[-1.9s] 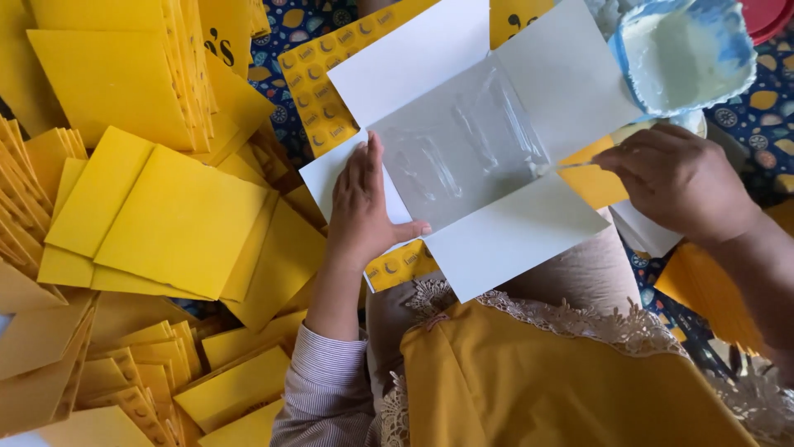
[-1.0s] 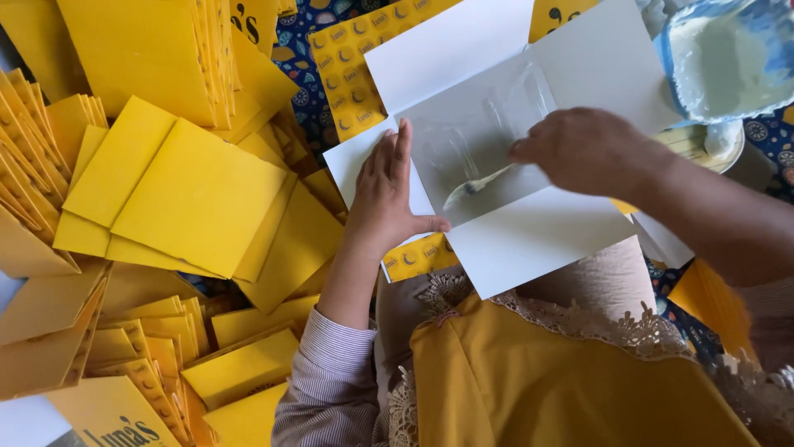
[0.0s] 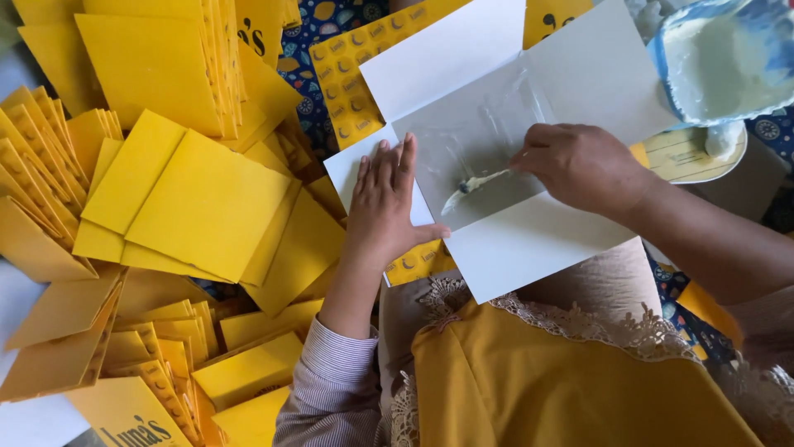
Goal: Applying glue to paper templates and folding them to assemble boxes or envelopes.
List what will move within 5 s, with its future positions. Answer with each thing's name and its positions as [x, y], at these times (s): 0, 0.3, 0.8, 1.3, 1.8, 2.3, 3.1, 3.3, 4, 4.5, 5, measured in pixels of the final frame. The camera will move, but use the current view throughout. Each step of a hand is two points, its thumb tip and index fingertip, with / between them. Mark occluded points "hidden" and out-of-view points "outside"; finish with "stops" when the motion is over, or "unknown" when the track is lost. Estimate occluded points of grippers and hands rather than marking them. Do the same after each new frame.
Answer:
yellow printed paper bag with white flaps: [481, 144] [485, 149] [485, 146] [487, 143] [491, 140] [502, 152] stops
small glue brush: [494, 176] [478, 192] [518, 173] [477, 181] [538, 162] [768, 122] stops
left hand: [447, 236]/[407, 138] [427, 189]/[397, 132] [425, 190]/[404, 127] [424, 188]/[411, 125] [425, 187]/[407, 125] [431, 184]/[417, 126] stops
right hand: [540, 165]/[518, 163] [519, 180]/[502, 180] [558, 154]/[539, 159] [506, 172]/[502, 169] [581, 158]/[564, 153] outside [648, 189]/[657, 182] [677, 185]/[687, 163] [632, 201]/[628, 192] [626, 204]/[610, 196] [668, 181]/[678, 164]

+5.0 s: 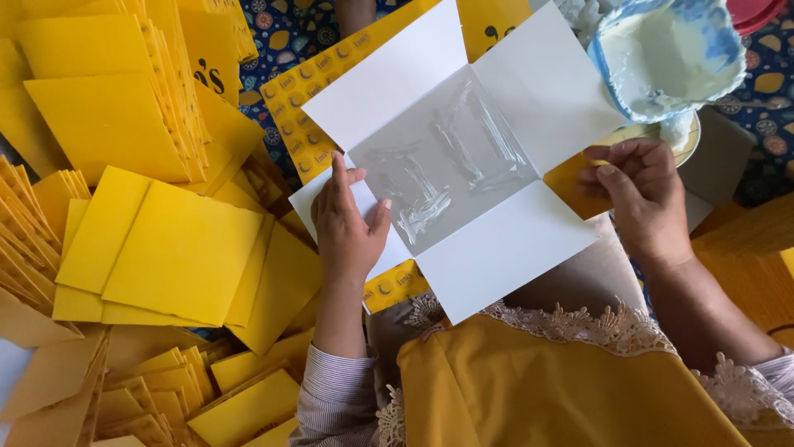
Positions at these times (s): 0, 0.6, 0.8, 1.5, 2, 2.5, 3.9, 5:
yellow printed paper bag with white flaps: [443, 161] [435, 162] [435, 163] [426, 166] [425, 163] [425, 169] [426, 178] [429, 169]
left hand: [383, 200]/[335, 157] [378, 200]/[331, 159] [379, 200]/[331, 159] [378, 201]/[331, 157] [381, 200]/[334, 154] [383, 205]/[329, 158] [447, 215]/[417, 148] [464, 202]/[418, 133]
right hand: [608, 172]/[615, 154] [596, 171]/[599, 135] [594, 168]/[596, 136] [491, 122]/[468, 81] [441, 196]/[427, 112] [445, 193]/[425, 113] [474, 217]/[433, 111] [436, 198]/[420, 105]

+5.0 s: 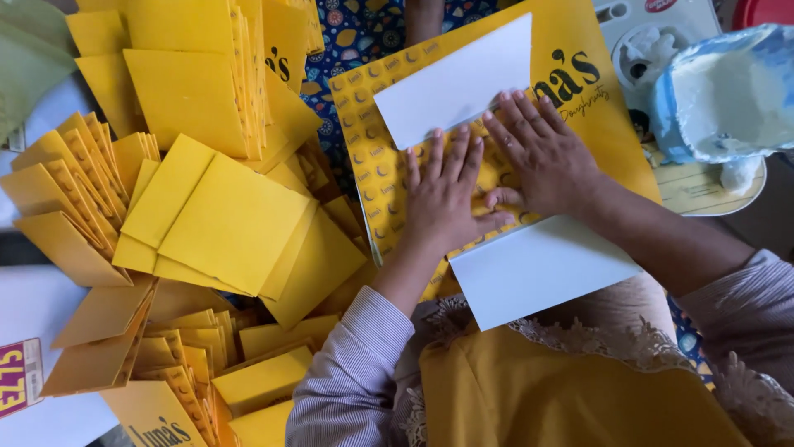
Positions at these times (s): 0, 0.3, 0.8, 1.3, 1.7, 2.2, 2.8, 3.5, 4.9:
yellow printed paper bag with white flaps: [484, 176] [488, 177] [498, 171] [502, 169] [500, 170] [506, 164] [490, 180] [489, 182] [501, 178]
left hand: [513, 214]/[478, 139] [514, 220]/[478, 141] [514, 213]/[482, 138] [513, 210]/[482, 138] [509, 207]/[485, 137] [510, 205]/[479, 130] [496, 207]/[479, 139] [502, 201]/[480, 142] [482, 250]/[476, 162]
right hand: [487, 206]/[486, 112] [508, 167]/[513, 91] [605, 97]/[586, 44] [605, 94]/[584, 67] [662, 73]/[585, 61] [627, 80]/[584, 63] [594, 140]/[599, 98] [489, 212]/[501, 126] [488, 207]/[500, 123]

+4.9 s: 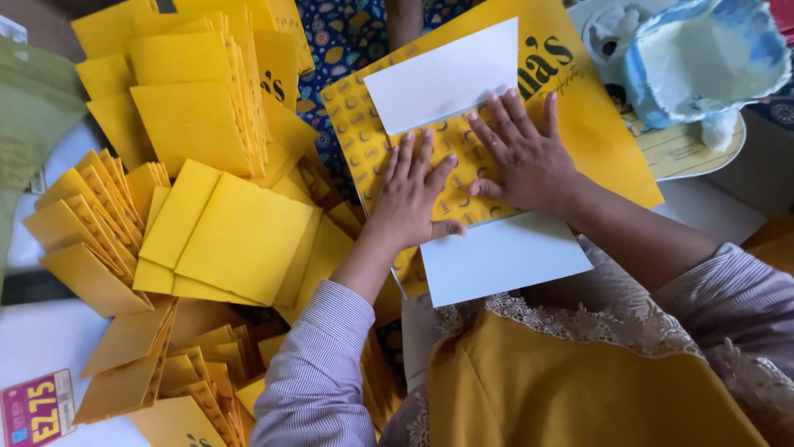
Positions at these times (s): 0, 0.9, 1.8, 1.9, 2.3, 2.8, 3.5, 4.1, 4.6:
yellow printed paper bag with white flaps: [478, 166] [481, 188] [472, 190] [470, 189] [467, 187] [463, 189] [464, 189] [476, 190] [477, 188]
small glue brush: [751, 99] outside [682, 107] [637, 102] [534, 104] [515, 103] [542, 84] [788, 141] outside
left hand: [468, 237]/[453, 154] [497, 172]/[465, 133] [491, 170]/[458, 130] [488, 171]/[455, 128] [486, 171]/[458, 122] [486, 171]/[455, 123] [484, 174]/[455, 122] [496, 169]/[469, 119] [495, 170]/[469, 118]
right hand: [468, 195]/[470, 114] [780, 106]/outside [727, 92]/[727, 88] [678, 97]/[686, 90] [544, 113]/[547, 103] [528, 121]/[528, 110] [562, 101]/[569, 100] outside outside

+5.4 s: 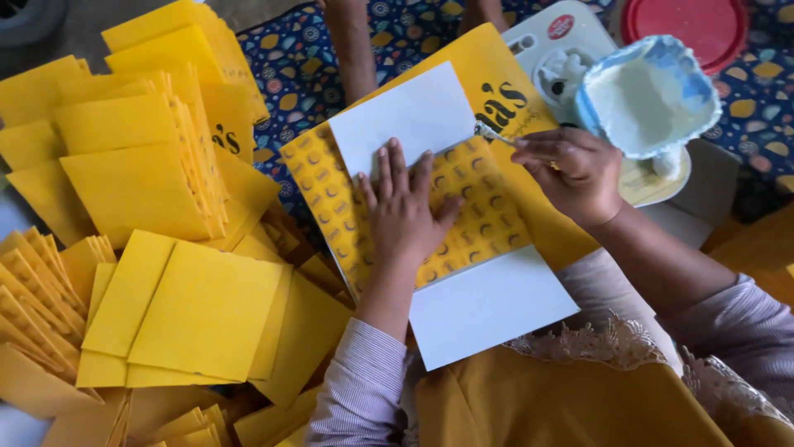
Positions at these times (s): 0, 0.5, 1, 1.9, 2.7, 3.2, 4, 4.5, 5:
yellow printed paper bag with white flaps: [444, 215] [442, 214] [440, 213] [430, 213] [416, 212] [417, 210] [418, 212] [424, 209] [428, 208]
small glue brush: [504, 140] [481, 141] [458, 98] [386, 99] [310, 135] [330, 188] [333, 106] [409, 70] [435, 73]
left hand: [462, 194]/[428, 152] [463, 195]/[426, 152] [459, 195]/[424, 151] [447, 195]/[410, 150] [433, 191]/[396, 156] [436, 197]/[397, 163] [434, 189]/[398, 154] [441, 191]/[400, 151] [444, 189]/[405, 148]
right hand: [518, 152]/[519, 152] [498, 160]/[492, 153] [479, 114]/[472, 105] [404, 100]/[400, 100] [315, 127]/[312, 123] [340, 172]/[335, 174] [339, 80]/[336, 82] [416, 44]/[414, 44] [441, 53]/[438, 49]

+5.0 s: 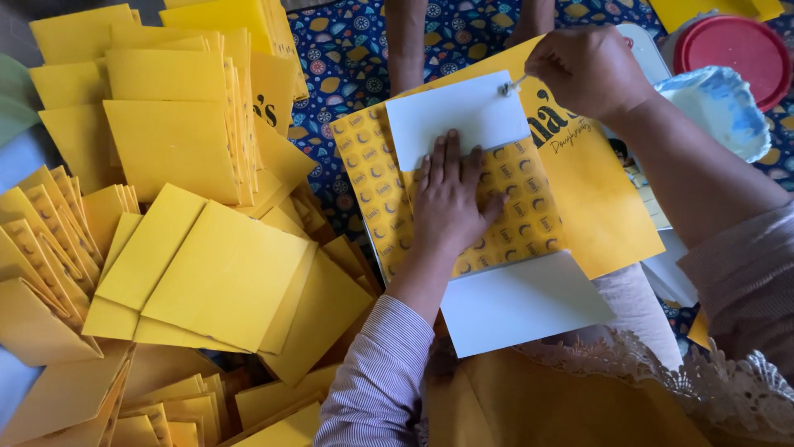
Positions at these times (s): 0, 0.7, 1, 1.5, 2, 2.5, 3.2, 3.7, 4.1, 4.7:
small glue brush: [524, 78] [541, 110] [541, 123] [542, 128] [543, 108] [524, 71] [528, 63] [466, 84] [395, 103] [413, 160]
right hand: [536, 60]/[533, 56] [558, 92]/[554, 90] [554, 111]/[549, 114] [562, 131]/[558, 134] [574, 110]/[566, 111] [548, 77]/[539, 77] [547, 60]/[543, 62] [481, 76]/[480, 74] [403, 99]/[401, 97] [427, 149]/[426, 149]

